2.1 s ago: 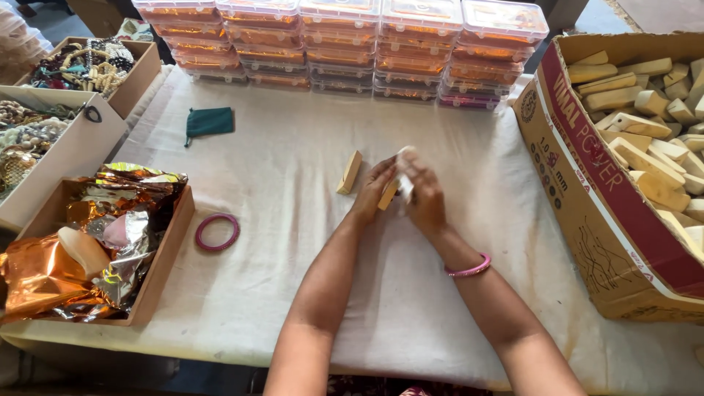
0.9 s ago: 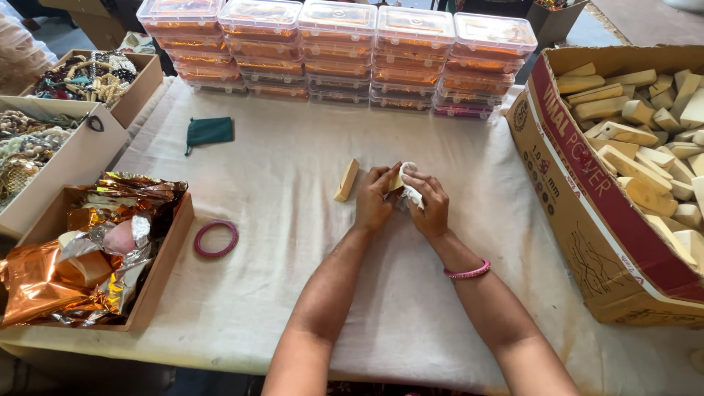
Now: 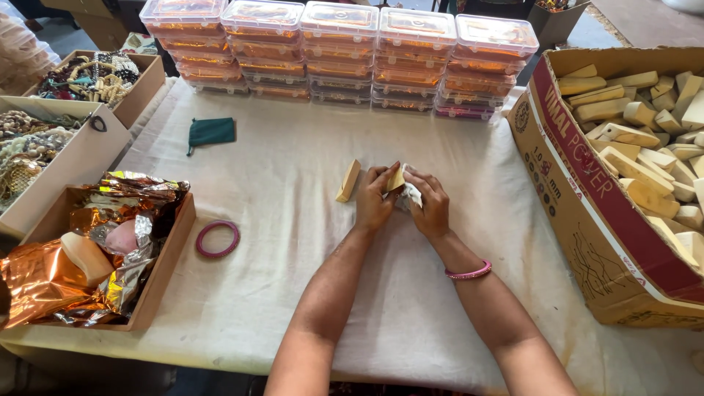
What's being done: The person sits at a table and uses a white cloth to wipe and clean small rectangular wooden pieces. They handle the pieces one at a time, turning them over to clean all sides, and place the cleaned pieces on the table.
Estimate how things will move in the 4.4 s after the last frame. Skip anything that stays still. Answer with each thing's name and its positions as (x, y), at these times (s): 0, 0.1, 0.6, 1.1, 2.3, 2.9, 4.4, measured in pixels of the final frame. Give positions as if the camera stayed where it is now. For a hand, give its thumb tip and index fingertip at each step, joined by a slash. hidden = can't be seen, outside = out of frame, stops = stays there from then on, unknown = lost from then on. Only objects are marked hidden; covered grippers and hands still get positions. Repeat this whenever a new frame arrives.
small rectangular wooden piece: (395, 180) (394, 180) (393, 180) (392, 181) (391, 180) (393, 180) (384, 204)
left hand: (402, 190)/(399, 161) (400, 190)/(398, 161) (397, 190)/(398, 161) (398, 189)/(397, 162) (398, 189)/(393, 161) (398, 190)/(397, 162) (372, 168)/(401, 176)
right hand: (414, 193)/(406, 172) (411, 195)/(403, 176) (410, 193)/(403, 173) (411, 193)/(403, 173) (412, 195)/(403, 173) (410, 193)/(404, 171) (399, 200)/(391, 174)

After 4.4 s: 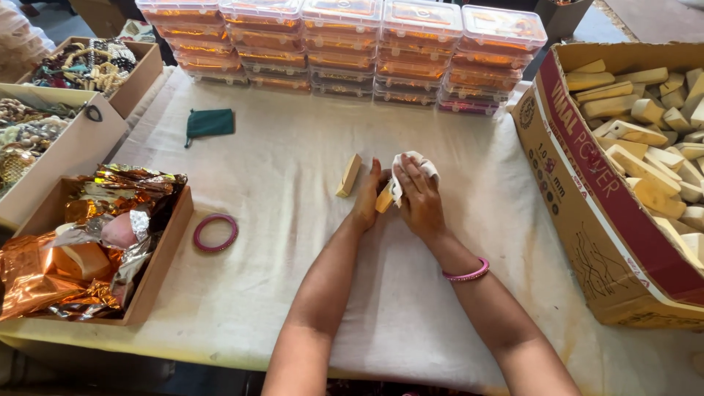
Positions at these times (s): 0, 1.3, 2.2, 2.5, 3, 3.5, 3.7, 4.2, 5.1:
white cloth: (409, 171) (378, 197) (383, 195) (394, 186) (399, 200) (382, 206) (394, 195) (389, 199) (423, 199)
small rectangular wooden piece: (385, 197) (385, 169) (395, 177) (385, 202) (385, 196) (385, 191) (379, 211) (377, 203) (403, 205)
left hand: (374, 160)/(403, 169) (375, 166)/(384, 157) (363, 163)/(397, 166) (364, 172)/(394, 175) (384, 188)/(390, 182) (356, 179)/(378, 187) (357, 184)/(387, 193) (355, 176)/(372, 191) (404, 212)/(404, 193)
right hand: (400, 193)/(393, 166) (385, 211)/(372, 198) (387, 210)/(379, 193) (398, 207)/(389, 183) (398, 219)/(392, 197) (378, 224)/(370, 206) (394, 212)/(392, 189) (384, 218)/(378, 194) (421, 196)/(415, 180)

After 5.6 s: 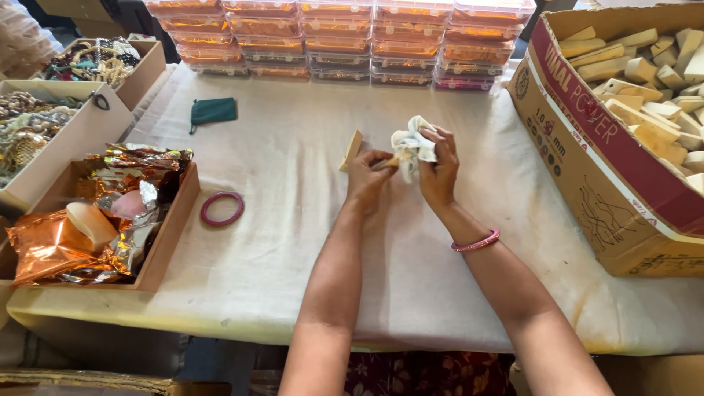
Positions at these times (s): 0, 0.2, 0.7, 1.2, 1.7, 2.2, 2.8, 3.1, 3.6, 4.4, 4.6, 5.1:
white cloth: (412, 146) (409, 158) (390, 143) (390, 152) (378, 166) (380, 176) (390, 157) (387, 153) (387, 158) (390, 164) (412, 151) (393, 157)
small rectangular wooden piece: (391, 163) (388, 161) (386, 175) (383, 177) (385, 148) (390, 152) (384, 179) (384, 177) (381, 181) (360, 148) (393, 140) (380, 145)
small rectangular wooden piece: (351, 151) (351, 151) (351, 151) (351, 151) (351, 151) (351, 151) (351, 151) (351, 151) (351, 151) (378, 140) (385, 137) (373, 140)
left hand: (398, 167)/(394, 157) (402, 165)/(393, 143) (380, 144)/(393, 136) (379, 152)/(388, 135) (353, 139)/(381, 136) (352, 140)/(388, 139) (357, 142)/(392, 144) (354, 141)/(390, 144) (357, 141)/(389, 143) (363, 165)/(352, 147) (381, 153)/(373, 138) (367, 147)/(364, 136)
right hand: (424, 148)/(424, 133) (410, 162)/(410, 159) (397, 156)/(398, 130) (401, 169)/(400, 149) (385, 189)/(382, 171) (385, 188)/(382, 179) (399, 179)/(394, 160) (390, 183)/(382, 162) (391, 179)/(389, 160) (390, 186)/(387, 164) (415, 172)/(406, 155) (388, 168)/(396, 150)

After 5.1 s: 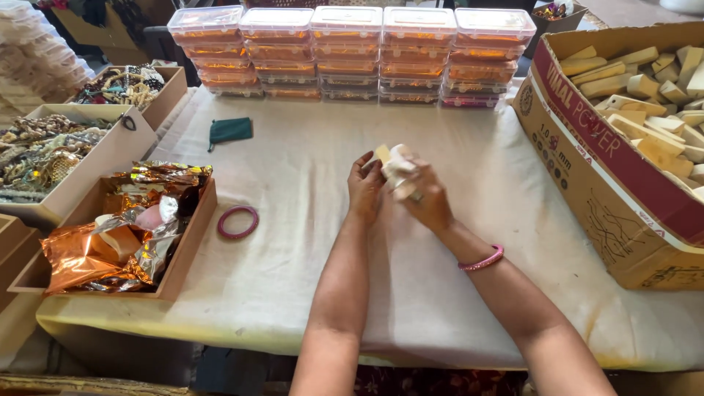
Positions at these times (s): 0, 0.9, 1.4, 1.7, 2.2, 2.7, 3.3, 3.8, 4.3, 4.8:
white cloth: (401, 172) (414, 170) (412, 175) (416, 183) (386, 179) (384, 197) (384, 184) (378, 186) (378, 185) (445, 153)
small rectangular wooden piece: (388, 161) (396, 170) (400, 164) (391, 164) (376, 160) (366, 169) (381, 159) (374, 157) (379, 153) (412, 175)
small rectangular wooden piece: (382, 156) (388, 177) (374, 173) (374, 176) (365, 163) (348, 168) (368, 163) (364, 158) (368, 156) (406, 178)
left hand: (376, 162)/(373, 152) (383, 164)/(383, 150) (377, 164)/(376, 157) (376, 164)/(374, 156) (373, 161)/(376, 151) (355, 160)/(355, 158) (359, 160)/(381, 153) (357, 162)/(383, 155) (364, 162)/(386, 156) (412, 185)/(404, 156)
right hand: (397, 182)/(405, 164) (416, 176)/(417, 153) (402, 185)/(416, 168) (403, 178)/(416, 174) (395, 199)/(387, 179) (391, 206)/(383, 194) (393, 198)/(390, 183) (380, 207)/(381, 179) (383, 207)/(379, 178) (443, 160)/(448, 137)

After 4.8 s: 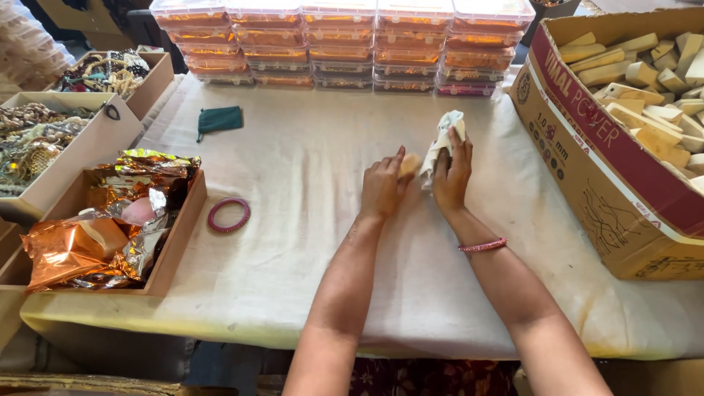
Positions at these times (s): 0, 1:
white cloth: (443, 143) (397, 171)
small rectangular wooden piece: (409, 166) (389, 173)
small rectangular wooden piece: (404, 168) (385, 176)
left hand: (410, 176)/(402, 146) (394, 185)/(377, 141)
right hand: (441, 151)/(447, 127) (407, 178)/(397, 163)

